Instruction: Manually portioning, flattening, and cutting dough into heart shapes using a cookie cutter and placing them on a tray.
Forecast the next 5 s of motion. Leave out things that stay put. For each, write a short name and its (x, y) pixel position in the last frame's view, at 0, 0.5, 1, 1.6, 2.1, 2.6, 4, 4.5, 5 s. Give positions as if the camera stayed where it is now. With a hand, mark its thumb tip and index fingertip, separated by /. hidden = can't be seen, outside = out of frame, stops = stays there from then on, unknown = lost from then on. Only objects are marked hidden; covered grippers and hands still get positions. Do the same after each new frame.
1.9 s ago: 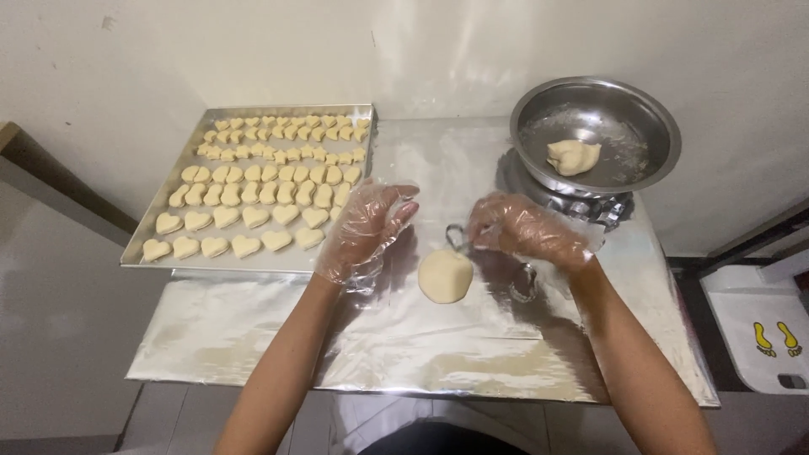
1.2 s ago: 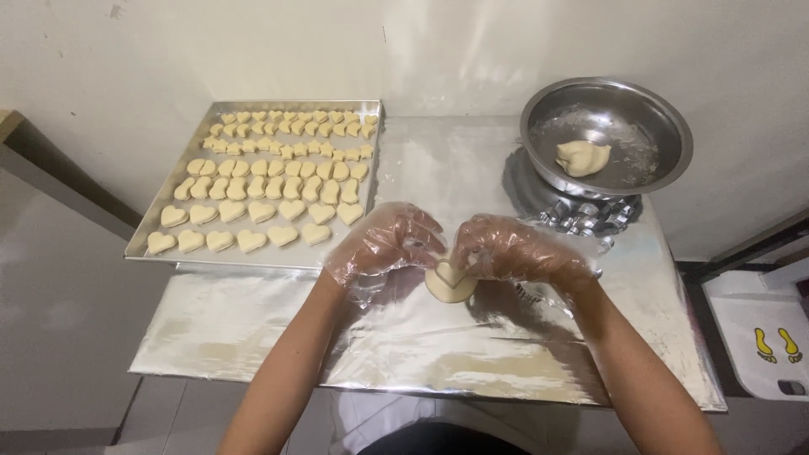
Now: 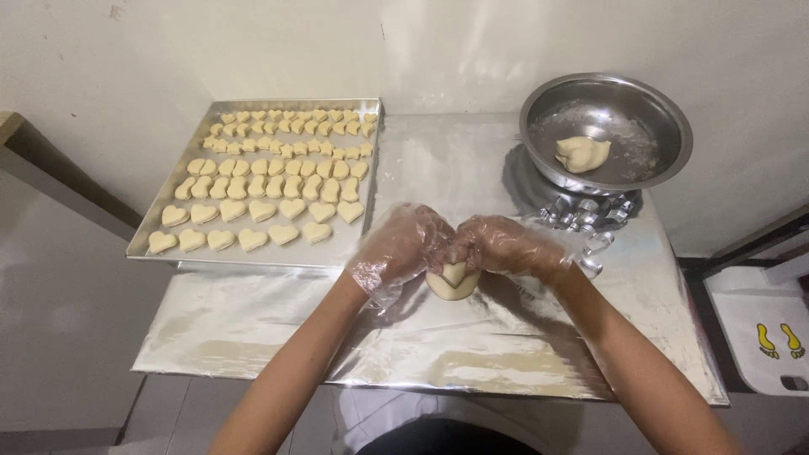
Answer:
left hand: (453, 251)/(456, 241) (450, 258)/(456, 255) (450, 257)/(455, 240) (442, 272)/(447, 261) (450, 267)/(452, 249) (448, 267)/(447, 261) stops

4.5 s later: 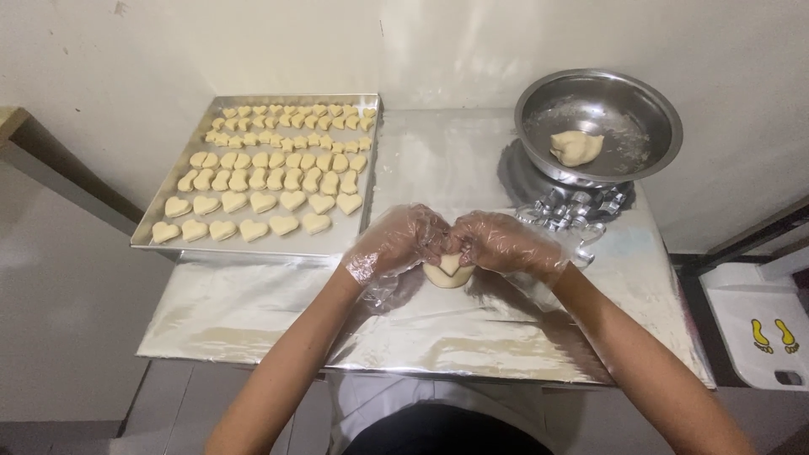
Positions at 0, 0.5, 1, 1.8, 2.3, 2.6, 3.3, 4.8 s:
left hand: (443, 256)/(446, 247) (444, 260)/(447, 250) (444, 258)/(445, 248) (430, 255)/(445, 239) (444, 250)/(440, 244) (441, 262)/(442, 249) (438, 244)/(436, 239) (442, 237)/(433, 241)
right hand: (464, 263)/(461, 252) (462, 265)/(459, 255) (462, 267)/(459, 254) (460, 264)/(450, 245) (463, 260)/(458, 250) (465, 257)/(466, 248) (460, 241)/(454, 235) (447, 244)/(448, 233)

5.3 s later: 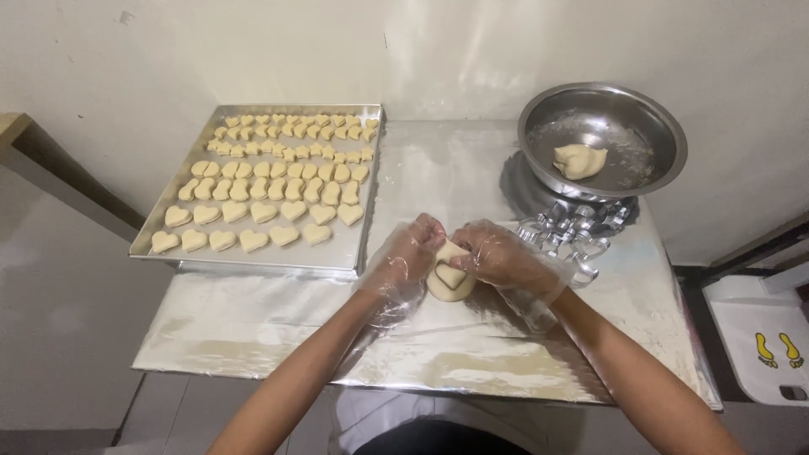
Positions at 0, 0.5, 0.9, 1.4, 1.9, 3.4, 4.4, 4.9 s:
heart-shaped metal cookie cutter: (451, 276) (451, 276) (451, 276) (451, 276) (451, 276) (460, 239) (440, 222) (441, 212)
flattened piece of dough: (451, 272) (454, 272) (457, 282) (457, 293) (460, 243) (473, 194) stops
heart-shaped dough cutout: (451, 274) (451, 274) (451, 274) (451, 274) (451, 274) (460, 239) (439, 218) (439, 213)
left hand: (442, 241)/(442, 246) (447, 286)/(444, 257) (431, 298)/(433, 285) (423, 307)/(435, 297) (450, 264)/(454, 236) (403, 186)/(444, 192) (437, 222)/(449, 198) (441, 230)/(435, 194)
right hand: (451, 261)/(458, 254) (459, 260)/(455, 257) (473, 279)/(466, 272) (474, 306)/(456, 301) (480, 246)/(467, 239) (457, 267)/(456, 240) (449, 235)/(446, 215) (450, 241)/(451, 248)

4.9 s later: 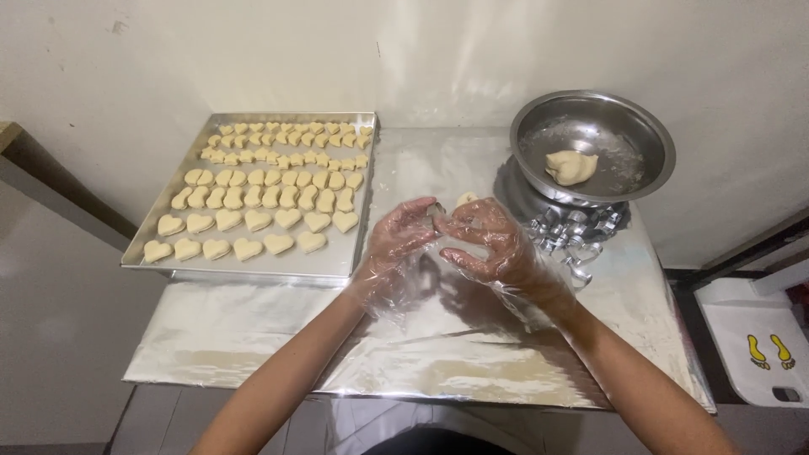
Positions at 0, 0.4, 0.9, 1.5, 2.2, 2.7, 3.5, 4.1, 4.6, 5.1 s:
heart-shaped metal cookie cutter: (436, 217) (432, 217) (433, 218) (439, 220) (439, 223) (449, 238) (460, 220) (463, 257) (468, 253) (473, 249)
heart-shaped dough cutout: (434, 219) (430, 219) (429, 222) (431, 227) (428, 227) (431, 232) (436, 241) (397, 214) hidden hidden
left hand: (436, 235)/(430, 200) (442, 237)/(429, 198) (446, 239)/(430, 199) (452, 240)/(437, 203) (450, 236)/(438, 201) (457, 236)/(452, 221) (433, 220)/(442, 213) (400, 199)/(395, 181) (347, 172)/(344, 145) (320, 198)/(329, 176)
right hand: (445, 246)/(446, 253) (449, 245)/(446, 254) (449, 245)/(445, 251) (452, 238)/(455, 240) (450, 254)/(447, 239) (446, 254)/(443, 228) (460, 229)/(462, 199) (459, 262)/(454, 251) (407, 256)/(414, 228) (353, 202)/(372, 187)

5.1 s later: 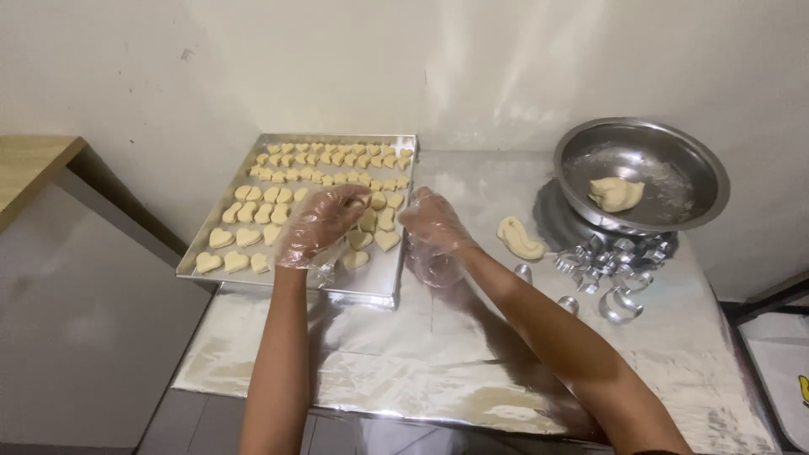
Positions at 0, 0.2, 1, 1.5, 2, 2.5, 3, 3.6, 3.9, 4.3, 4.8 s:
heart-shaped dough cutout: hidden hidden hidden (335, 212) (343, 219) (373, 232) (387, 253) stops
left hand: (362, 214)/(371, 193) (366, 219)/(376, 198) (364, 215)/(373, 187) (325, 189)/(343, 161) (327, 181)/(346, 162) (294, 167)/(332, 156) (295, 162)/(323, 152) (295, 161)/(326, 154) (297, 162)/(328, 156) stops
right hand: (390, 219)/(408, 205) (397, 223)/(411, 229) (421, 220)/(436, 233) (360, 202)/(358, 185) (341, 228)/(343, 208) (369, 230)/(371, 227) (390, 249)/(396, 250) (394, 249)/(395, 249) (395, 251)/(398, 249) (387, 240)/(385, 240) (396, 248)/(391, 243)

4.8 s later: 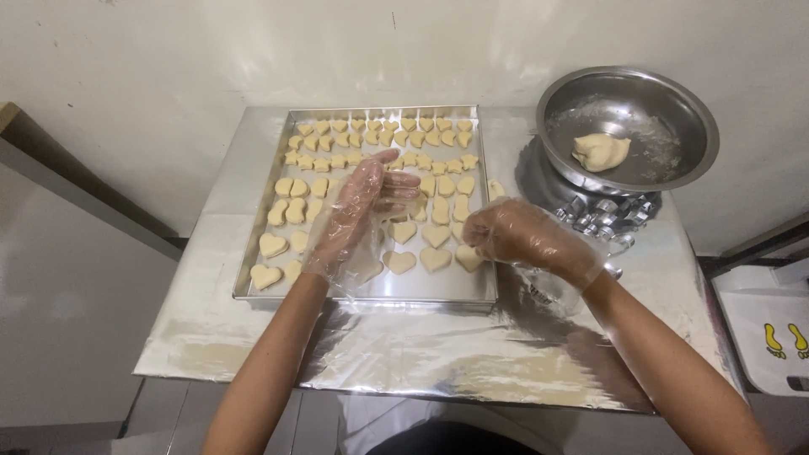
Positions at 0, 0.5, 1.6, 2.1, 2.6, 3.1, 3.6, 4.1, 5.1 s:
metal baking tray of cookies: (373, 201) (373, 201) (373, 201) (373, 201) (373, 201) (373, 201) (373, 201) (373, 201) (357, 183)
left hand: (375, 165)/(398, 151) (377, 167)/(402, 157) (384, 170)/(408, 161) (387, 173)/(410, 162) (395, 174)/(409, 164) (405, 192)/(413, 169) (409, 213)/(413, 177) (394, 187)/(398, 167) (378, 159)/(361, 143)
right hand: (478, 252)/(466, 245) (469, 259)/(453, 245) (457, 244)/(457, 258) (465, 255)/(449, 245) (458, 255)/(453, 246) (460, 271)/(462, 245) (457, 254)/(464, 239) (473, 264)/(461, 197) (476, 307)/(454, 219)

